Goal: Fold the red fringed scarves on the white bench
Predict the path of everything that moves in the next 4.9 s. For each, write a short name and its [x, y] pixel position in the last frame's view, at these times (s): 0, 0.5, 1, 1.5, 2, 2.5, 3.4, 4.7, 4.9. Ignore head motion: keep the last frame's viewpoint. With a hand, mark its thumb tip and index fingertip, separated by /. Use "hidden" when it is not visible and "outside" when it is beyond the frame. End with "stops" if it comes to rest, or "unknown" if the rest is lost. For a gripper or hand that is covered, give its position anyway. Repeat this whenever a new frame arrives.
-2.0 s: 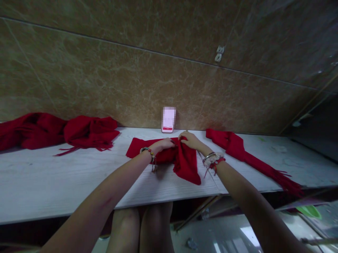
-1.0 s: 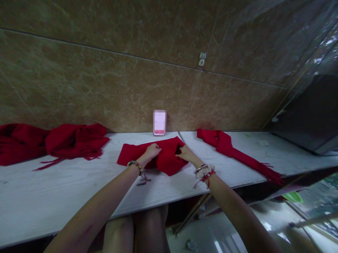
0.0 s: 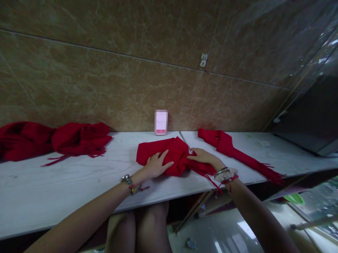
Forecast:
red fringed scarf: [174, 155] [168, 150] [158, 155] [160, 150] [161, 149] [161, 149] [159, 149] [159, 152] [160, 152]
left hand: [172, 162]/[167, 151] [156, 154]/[158, 143] [140, 167]/[144, 149] [134, 164]/[149, 161] [148, 159]/[149, 160] [147, 165]/[147, 166] [145, 156]/[149, 153] [141, 154]/[141, 146] [140, 157]/[139, 149]
right hand: [188, 156]/[188, 154] [177, 152]/[177, 152] [173, 152]/[174, 148] [176, 143]/[177, 135] [176, 151]/[172, 141] [182, 148]/[175, 142] [172, 152]/[165, 146] [180, 147]/[176, 139] [179, 145]/[180, 138]

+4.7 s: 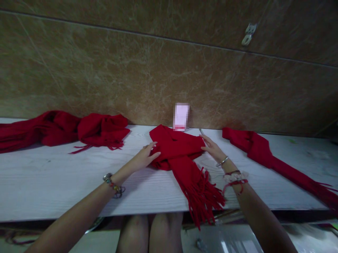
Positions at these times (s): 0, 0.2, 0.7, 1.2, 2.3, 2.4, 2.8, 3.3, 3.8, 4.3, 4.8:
red fringed scarf: [177, 150] [177, 151] [175, 153] [175, 152] [179, 153] [179, 153] [182, 152] [186, 152] [190, 152] [188, 152] [186, 152]
left hand: [158, 152]/[158, 143] [157, 155]/[156, 145] [157, 157]/[154, 154] [158, 153]/[152, 154] [161, 154]/[155, 155] [161, 154]/[154, 155] [167, 160]/[163, 148] [173, 174]/[179, 162] [175, 166]/[180, 156] [173, 165]/[182, 159] [164, 170]/[182, 162]
right hand: [201, 147]/[197, 137] [199, 145]/[201, 136] [198, 144]/[201, 135] [197, 156]/[193, 140] [207, 149]/[200, 138] [208, 148]/[199, 138] [210, 147]/[203, 140] [210, 151]/[201, 139] [209, 140]/[210, 133] [200, 156]/[192, 150] [201, 153]/[194, 153]

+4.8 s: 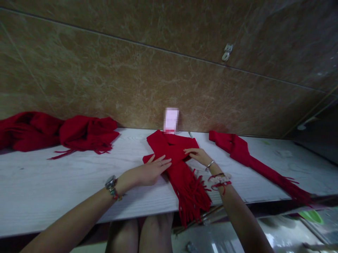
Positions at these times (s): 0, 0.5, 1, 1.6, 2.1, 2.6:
red fringed scarf: [176, 154] [175, 157] [177, 157] [183, 157] [174, 161] [176, 164]
left hand: [154, 173]/[172, 164] [167, 179]/[172, 167] [164, 165]/[170, 159] [159, 155]/[162, 149] [173, 151]/[177, 149] [174, 152]/[179, 149]
right hand: [189, 155]/[183, 155] [187, 161]/[177, 157] [182, 172]/[181, 161] [201, 159]/[197, 156] [189, 172]/[181, 164] [206, 184]/[192, 181]

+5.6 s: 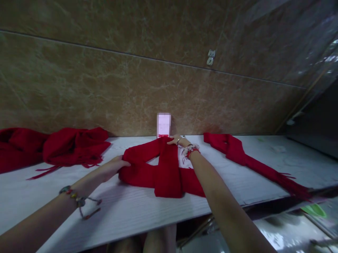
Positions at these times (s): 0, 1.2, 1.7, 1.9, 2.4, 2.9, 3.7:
red fringed scarf: [168, 171] hidden [227, 144] [225, 145] [216, 146] [216, 147] [221, 149]

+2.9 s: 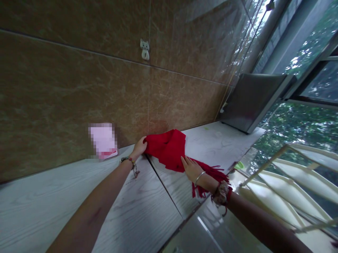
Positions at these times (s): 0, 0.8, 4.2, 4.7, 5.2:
left hand: [145, 142]/[147, 137] [157, 146]/[156, 136] [149, 143]/[147, 140] [159, 151]/[158, 143] [161, 159]/[162, 151]
right hand: [187, 170]/[180, 158] [198, 167]/[189, 165] unknown

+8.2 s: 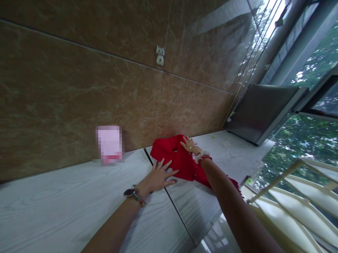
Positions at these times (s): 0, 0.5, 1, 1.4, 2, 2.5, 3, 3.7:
red fringed scarf: outside outside outside outside outside outside outside [33, 209]

